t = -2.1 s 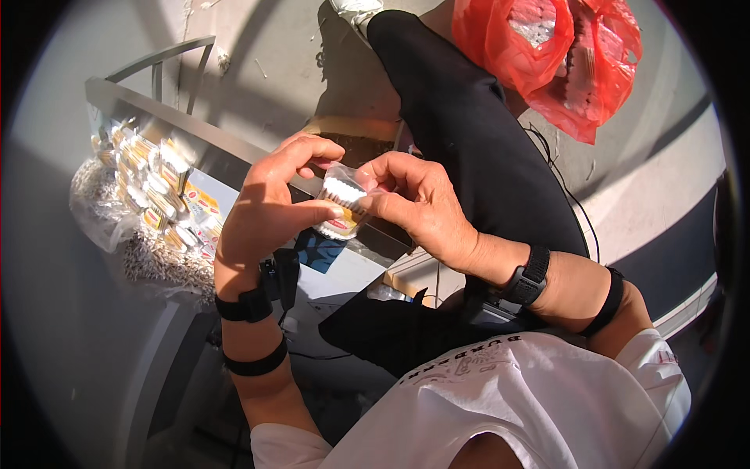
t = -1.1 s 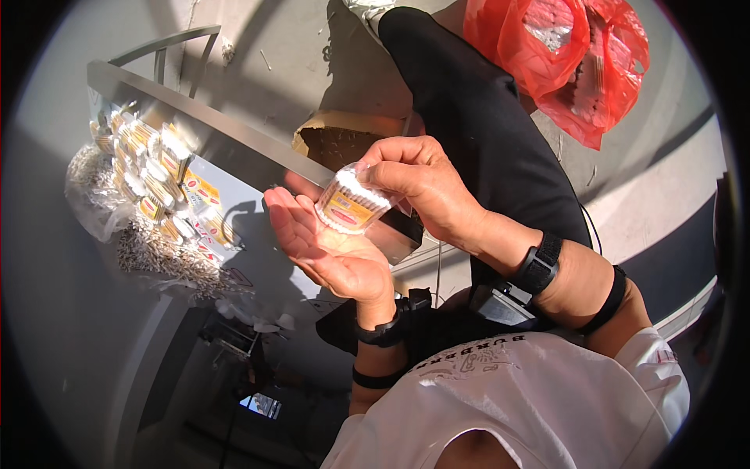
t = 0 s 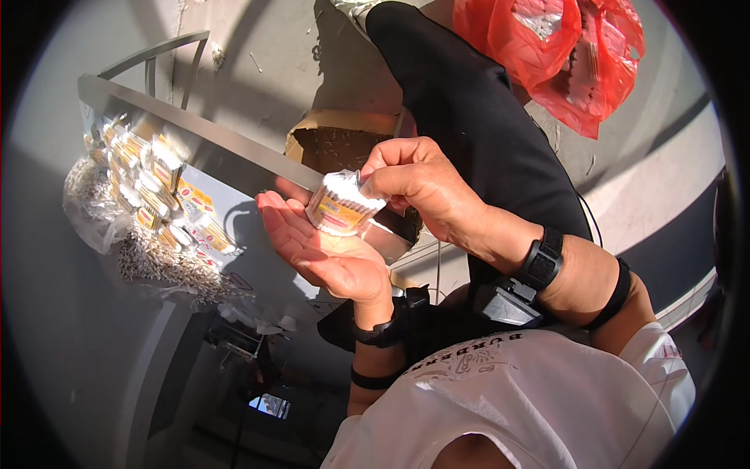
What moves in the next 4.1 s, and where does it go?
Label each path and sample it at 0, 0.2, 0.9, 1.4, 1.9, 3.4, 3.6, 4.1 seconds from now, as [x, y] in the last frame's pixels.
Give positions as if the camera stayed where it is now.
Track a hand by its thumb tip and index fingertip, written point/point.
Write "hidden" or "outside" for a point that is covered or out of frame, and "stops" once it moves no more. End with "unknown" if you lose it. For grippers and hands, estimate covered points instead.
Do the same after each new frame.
clear cotton swab packet with yellow label: [343, 205] [347, 204] [344, 201] [344, 200] [343, 203] [364, 132] [370, 124] [372, 124]
left hand: [297, 269]/[264, 203] [297, 269]/[265, 203] [289, 263]/[264, 204] [291, 260]/[261, 201] [288, 276]/[261, 208] [405, 198]/[330, 187] [403, 195]/[331, 186] [389, 207]/[326, 196]
right hand: [365, 187]/[367, 188] [373, 183]/[374, 185] [386, 188]/[392, 193] [384, 190]/[393, 193] [339, 190]/[344, 176] [309, 130]/[300, 87] [312, 123]/[304, 77] [311, 124]/[304, 72]

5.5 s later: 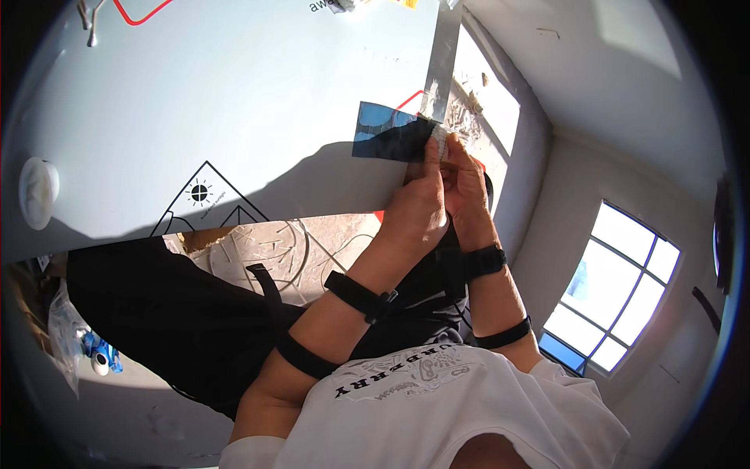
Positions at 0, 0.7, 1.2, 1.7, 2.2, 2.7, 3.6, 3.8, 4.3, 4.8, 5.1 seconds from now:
left hand: [437, 197]/[425, 140] [441, 196]/[425, 140] [439, 194]/[427, 143] [441, 190]/[432, 139] [440, 185]/[434, 139] [438, 189]/[426, 150] [439, 191]/[427, 146] [438, 193]/[427, 150] [437, 190]/[428, 156] stops
right hand: [454, 135]/[446, 148] [455, 132]/[444, 148] [456, 130]/[445, 147] [455, 136]/[445, 143] [452, 135]/[444, 145] [460, 136]/[453, 142] [471, 113]/[455, 131] stops

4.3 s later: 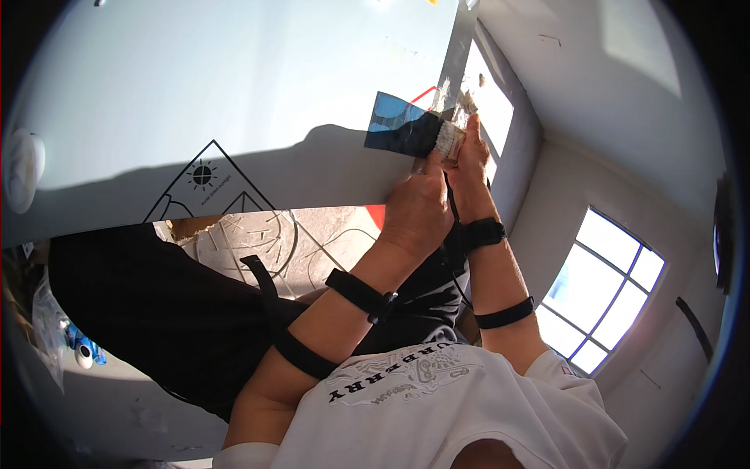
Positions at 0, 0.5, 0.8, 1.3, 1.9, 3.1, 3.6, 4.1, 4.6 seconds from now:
right hand: [475, 114]/[459, 132] [477, 114]/[461, 132] [477, 114]/[459, 130] [470, 132]/[456, 127] [460, 150]/[456, 133] [456, 148]/[457, 137] [455, 146]/[458, 136] [455, 145]/[457, 138] [456, 140]/[454, 135]

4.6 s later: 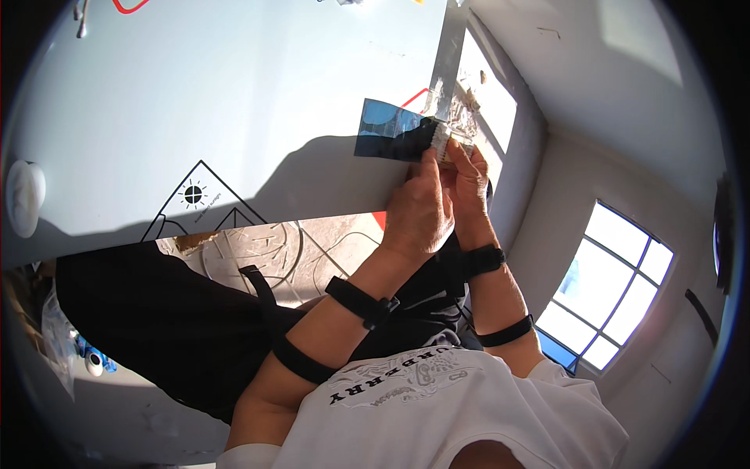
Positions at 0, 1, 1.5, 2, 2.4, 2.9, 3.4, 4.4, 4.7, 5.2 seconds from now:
clear cotton swab packet with yellow label: [454, 145] [432, 134] [424, 134] [415, 132] [413, 133] [413, 130] [419, 131] stops
left hand: [444, 195]/[430, 148] [417, 189]/[430, 142] [396, 148]/[423, 114] [415, 118]/[419, 111] [405, 110]/[406, 105] [391, 132]/[392, 129] [397, 134]/[396, 133] [416, 124]/[413, 128] stops
right hand: [454, 141]/[452, 137] [445, 133]/[429, 135] [430, 138]/[422, 135] [402, 138]/[403, 129] [426, 129]/[412, 127] [427, 120]/[422, 118] [427, 119]/[422, 133] stops

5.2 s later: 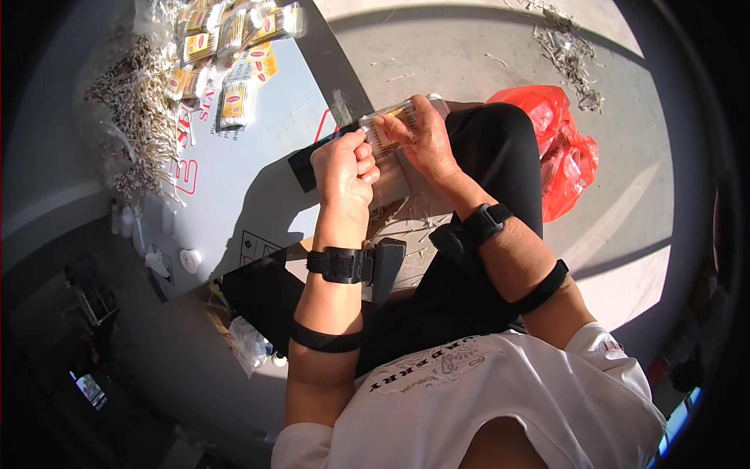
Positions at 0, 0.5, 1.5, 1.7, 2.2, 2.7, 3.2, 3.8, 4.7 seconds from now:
right hand: [378, 117]/[406, 122] [405, 99]/[405, 125] [387, 111]/[396, 123] [386, 112]/[397, 123] [386, 114]/[397, 123] [385, 117]/[394, 121] [384, 116]/[394, 122] [388, 114]/[393, 120] [391, 111]/[397, 125]

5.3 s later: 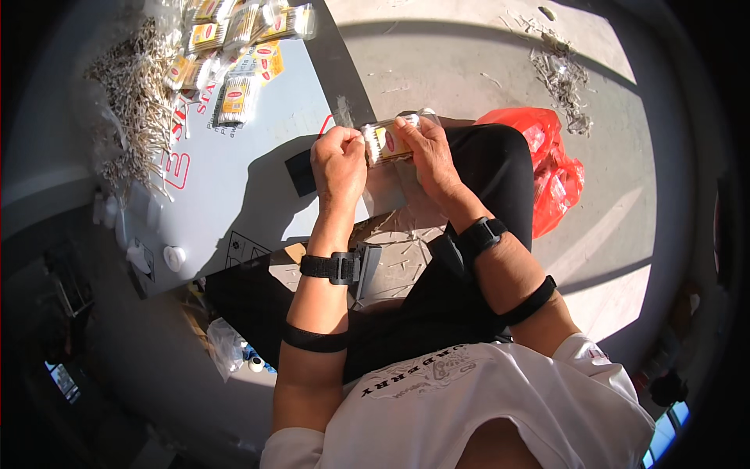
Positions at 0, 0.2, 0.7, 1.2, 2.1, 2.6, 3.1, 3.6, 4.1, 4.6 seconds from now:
left hand: [357, 137]/[358, 138] [363, 139]/[364, 140] [359, 136]/[359, 136] [356, 143]/[355, 129] [355, 142]/[358, 127] [358, 142]/[354, 134] [395, 181]/[382, 126] [385, 182]/[373, 129] [391, 174]/[362, 121] [351, 156]/[328, 127]
right hand: [398, 120]/[395, 134] [397, 119]/[394, 132] [394, 121]/[393, 135] [395, 123]/[393, 135] [391, 126]/[391, 133] [388, 128]/[395, 135] [441, 108]/[425, 126] [420, 117]/[422, 125] [416, 116]/[409, 128] [401, 122]/[399, 134]

